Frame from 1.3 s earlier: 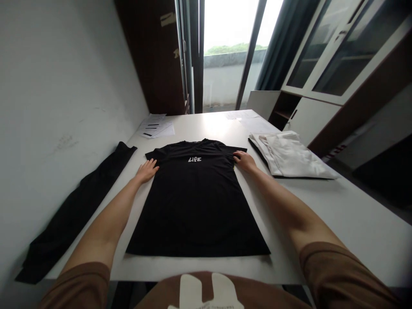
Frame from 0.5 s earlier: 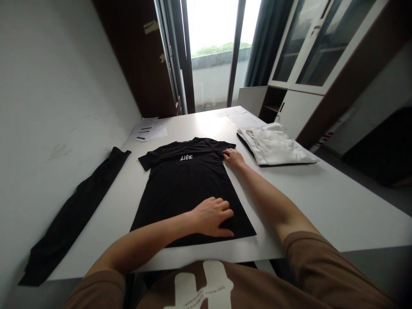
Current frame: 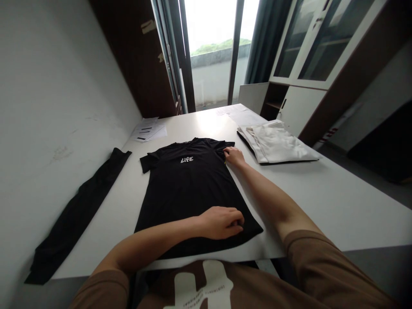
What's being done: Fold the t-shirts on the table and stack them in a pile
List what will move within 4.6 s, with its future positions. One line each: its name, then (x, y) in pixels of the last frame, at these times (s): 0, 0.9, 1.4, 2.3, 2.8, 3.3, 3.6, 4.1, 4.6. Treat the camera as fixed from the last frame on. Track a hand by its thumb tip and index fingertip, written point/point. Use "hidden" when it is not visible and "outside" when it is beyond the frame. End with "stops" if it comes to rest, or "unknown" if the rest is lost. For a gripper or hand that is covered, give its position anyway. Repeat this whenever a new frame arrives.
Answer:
left hand: (240, 230)/(242, 226) (196, 158)/(191, 154) (195, 155)/(191, 151) (197, 154)/(190, 148) (197, 156)/(192, 151) (207, 176)/(203, 165) (209, 196)/(208, 180) (207, 224)/(215, 203) (191, 171)/(188, 162)
right hand: (225, 152)/(223, 151) (221, 151)/(220, 151) (220, 151)/(220, 152) (220, 151)/(219, 151) (221, 152)/(220, 152) (213, 154)/(212, 152) (202, 162)/(199, 159) (200, 168)/(198, 161) (198, 169)/(196, 161)

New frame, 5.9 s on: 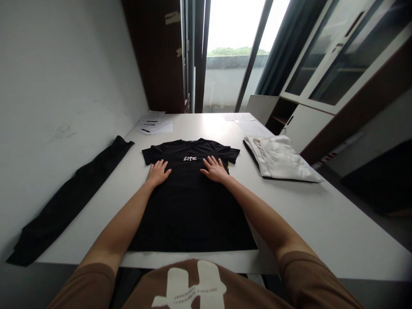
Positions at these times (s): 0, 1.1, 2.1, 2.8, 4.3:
left hand: (171, 169)/(167, 162) (170, 169)/(167, 162) (190, 183)/(186, 169) (185, 178)/(183, 166) (185, 179)/(184, 169)

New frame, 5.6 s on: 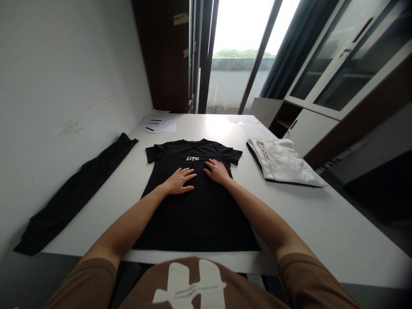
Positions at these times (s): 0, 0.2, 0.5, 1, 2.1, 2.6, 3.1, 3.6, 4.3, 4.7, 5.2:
right hand: (204, 170)/(205, 163) (202, 172)/(203, 163) (197, 178)/(195, 168) (204, 170)/(204, 163) (206, 170)/(208, 161) (210, 166)/(212, 159) (198, 176)/(198, 165) (198, 176)/(198, 164) (200, 176)/(199, 165) (203, 171)/(204, 162) (204, 170)/(206, 162)

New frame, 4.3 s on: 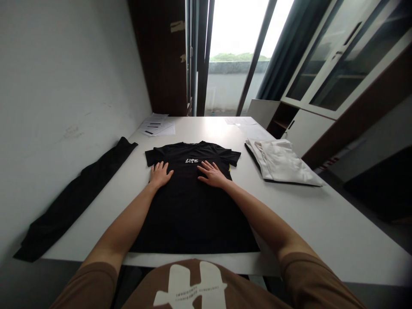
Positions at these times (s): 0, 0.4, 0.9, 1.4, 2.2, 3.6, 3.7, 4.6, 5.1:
left hand: (172, 170)/(167, 163) (176, 172)/(169, 164) (179, 175)/(174, 165) (189, 184)/(187, 171) (205, 203)/(209, 186) (188, 181)/(187, 171) (191, 185)/(191, 173) (219, 246)/(233, 225) (219, 244)/(232, 222)
right hand: (199, 178)/(198, 167) (202, 173)/(203, 164) (203, 172)/(205, 164) (209, 169)/(206, 163) (218, 166)/(217, 160) (209, 168)/(211, 161) (211, 168)/(212, 160) stops

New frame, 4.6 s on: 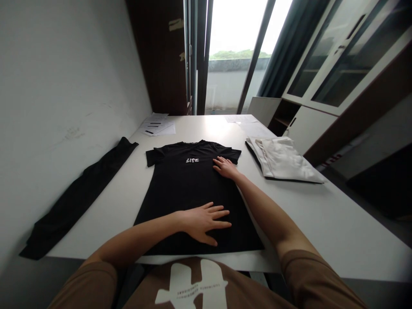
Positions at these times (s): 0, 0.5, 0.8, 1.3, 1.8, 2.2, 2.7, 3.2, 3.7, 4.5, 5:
left hand: (220, 244)/(233, 223) (219, 242)/(233, 220) (220, 228)/(230, 213) (218, 222)/(222, 200) (212, 201)/(214, 188) (210, 208)/(214, 189) (217, 232)/(230, 221) (215, 213)/(221, 199) (214, 214)/(219, 196) (217, 219)/(223, 200) (210, 199)/(210, 186)

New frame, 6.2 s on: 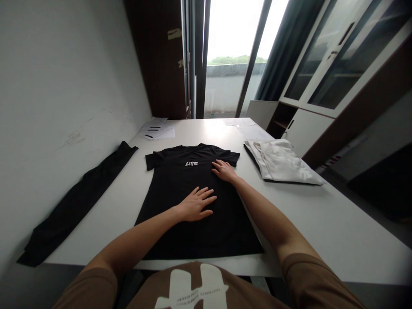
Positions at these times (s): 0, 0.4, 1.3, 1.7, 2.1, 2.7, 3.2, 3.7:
left hand: (213, 213)/(218, 198) (198, 190)/(197, 179) (190, 182)/(187, 173) (200, 194)/(200, 182) (205, 207)/(208, 192) (201, 194)/(201, 182) (209, 212)/(215, 197) (205, 200)/(205, 185)

